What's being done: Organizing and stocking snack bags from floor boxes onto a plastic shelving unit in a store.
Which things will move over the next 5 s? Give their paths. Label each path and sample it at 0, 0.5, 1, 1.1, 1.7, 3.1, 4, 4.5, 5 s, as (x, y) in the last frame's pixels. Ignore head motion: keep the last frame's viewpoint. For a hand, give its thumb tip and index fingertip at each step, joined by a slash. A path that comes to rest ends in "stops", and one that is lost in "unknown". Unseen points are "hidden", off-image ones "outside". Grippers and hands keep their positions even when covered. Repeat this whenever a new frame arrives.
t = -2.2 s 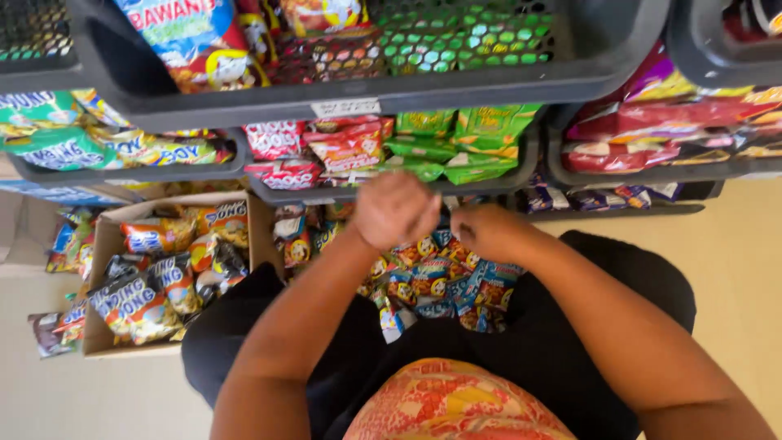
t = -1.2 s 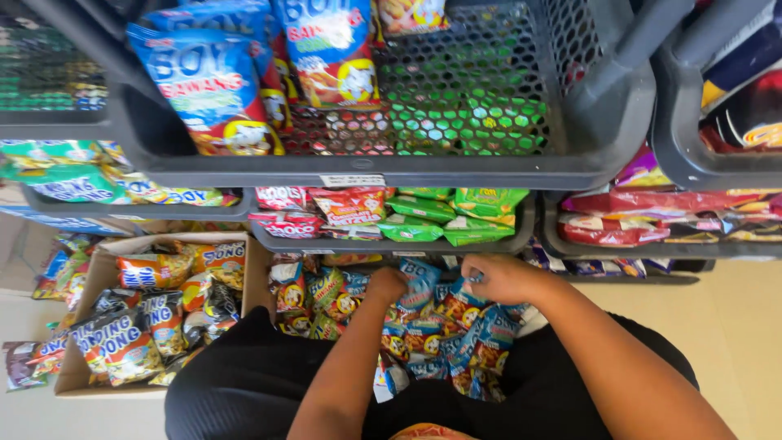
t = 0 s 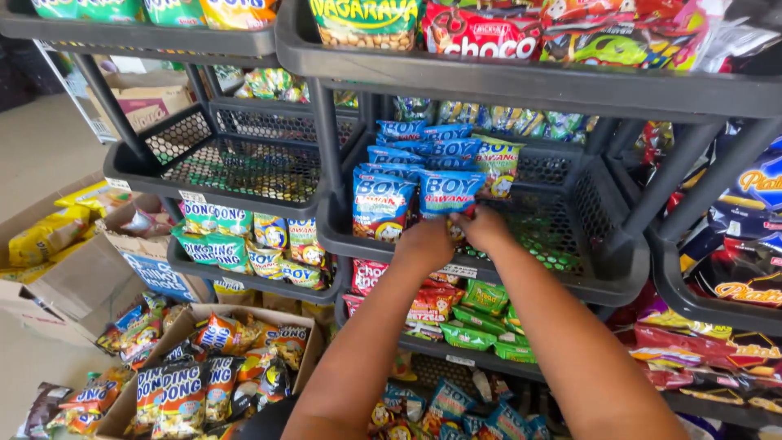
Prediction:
blue Boy Bawang snack bag: (448, 202) (461, 194) (479, 241) (475, 199) stops
blue Boy Bawang snack bag: hidden hidden outside outside outside (500, 322) (461, 245) stops
left hand: (453, 226)/(452, 219) (467, 232)/(452, 195) (467, 238)/(457, 229) (465, 249)/(461, 245) outside (482, 346)/(465, 320) (399, 299)/(393, 288) (364, 339)/(364, 339) (427, 431)/(422, 432)
right hand: (451, 216)/(463, 215) (465, 223)/(474, 220) (514, 397)/(506, 385) (534, 422)/(531, 418) (568, 400)/(559, 390) (506, 345)/(503, 317) (487, 234)/(510, 217) outside/(540, 437) (534, 434)/(538, 424)

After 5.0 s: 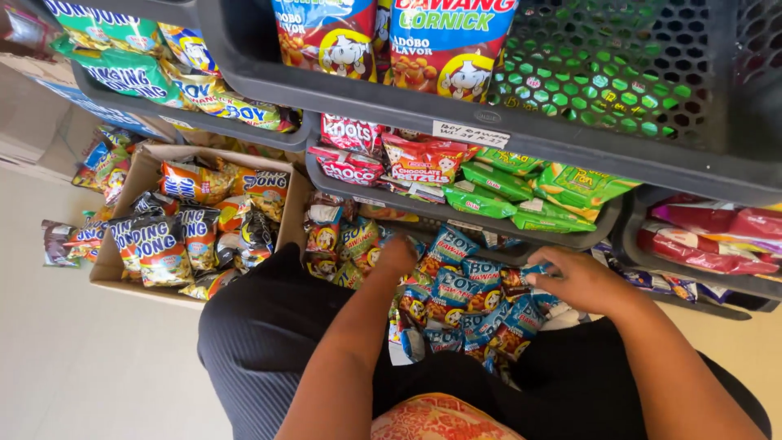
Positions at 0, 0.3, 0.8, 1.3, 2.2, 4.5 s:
blue Boy Bawang snack bag: hidden (393, 251) (472, 276) (550, 270) (485, 238) outside
left hand: (413, 250)/(408, 251) (414, 268)/(410, 255) (449, 265)/(470, 269) (515, 259)/(552, 255) (490, 248)/(486, 224) (455, 249)/(457, 244)
right hand: (528, 278)/(533, 264) (531, 281)/(531, 257) (505, 289)/(491, 233) (556, 221)/(491, 243) (499, 258)/(505, 215) outside

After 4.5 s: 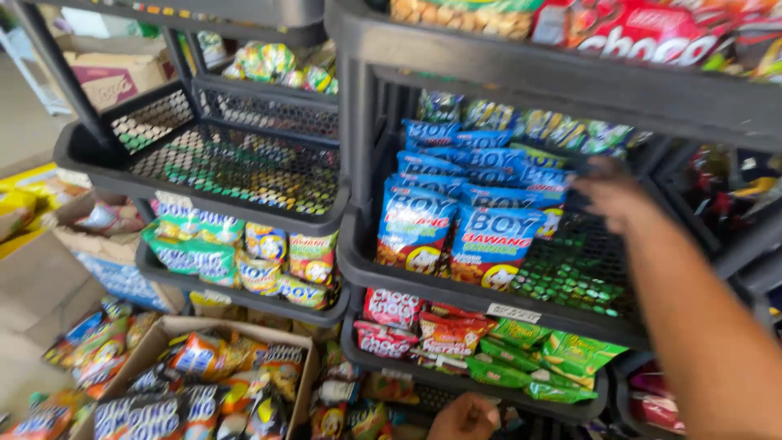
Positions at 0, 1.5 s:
left hand: (489, 421)/(490, 417) (456, 382)/(458, 381)
right hand: (573, 179)/(592, 163) outside

